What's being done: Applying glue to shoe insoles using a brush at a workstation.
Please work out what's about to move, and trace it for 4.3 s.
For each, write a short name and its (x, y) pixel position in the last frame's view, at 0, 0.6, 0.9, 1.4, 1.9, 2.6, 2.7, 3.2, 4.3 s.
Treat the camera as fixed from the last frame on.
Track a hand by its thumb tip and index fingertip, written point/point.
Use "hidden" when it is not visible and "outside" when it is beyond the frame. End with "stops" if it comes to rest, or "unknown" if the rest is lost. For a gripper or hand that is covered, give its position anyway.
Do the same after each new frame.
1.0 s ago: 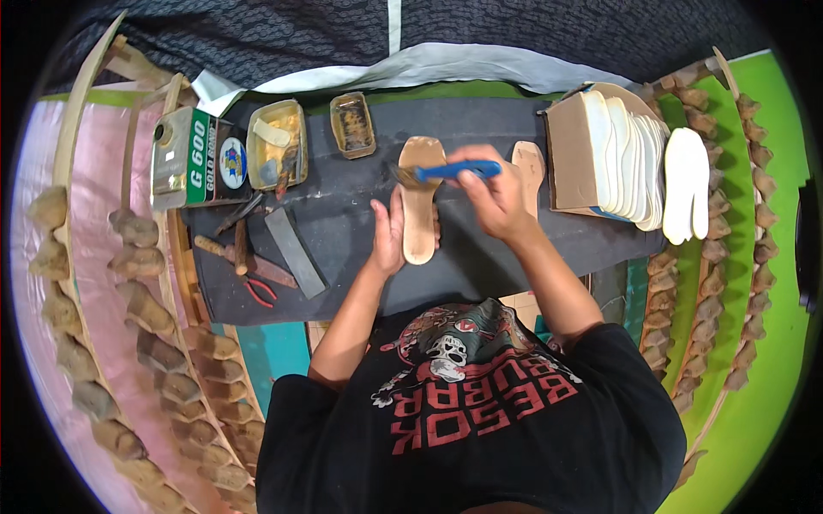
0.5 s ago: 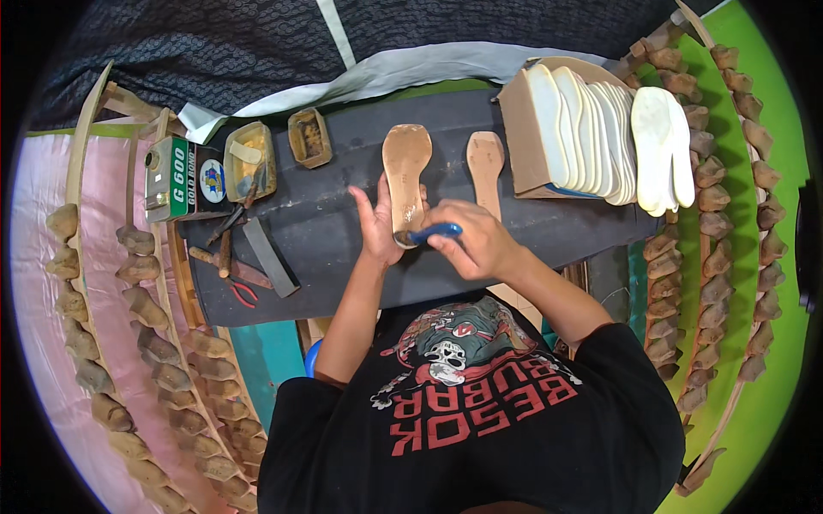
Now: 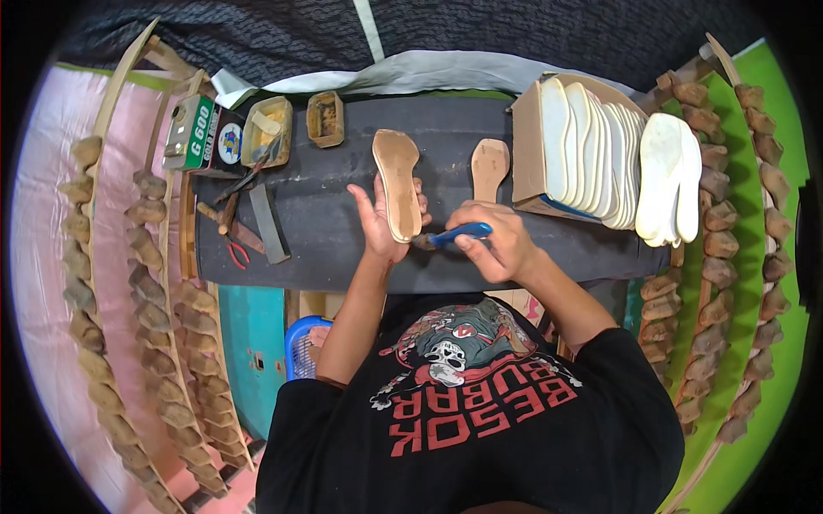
tan shoe insole: (399, 185) (415, 171) (409, 184) (398, 197) (401, 197) (415, 203) (410, 203) (384, 204) (345, 238)
blue-handled glue brush: (454, 235) (447, 229) (430, 176) (396, 192) (415, 185) (436, 170) (428, 196) (391, 153) (325, 135)
left hand: (347, 187)/(404, 171) (389, 169)/(413, 156) (384, 184)/(406, 169) (376, 206)/(395, 183) (376, 205)/(400, 184) (384, 206)/(415, 189) (377, 206)/(410, 190) (360, 209)/(385, 191) (331, 249)/(341, 226)
right hand: (455, 241)/(456, 228) (451, 233)/(450, 217) (436, 190)/(436, 176) (404, 206)/(403, 190) (419, 196)/(420, 181) (442, 186)/(442, 169) (436, 212)/(435, 192) (395, 170)/(390, 151) (349, 165)/(341, 130)

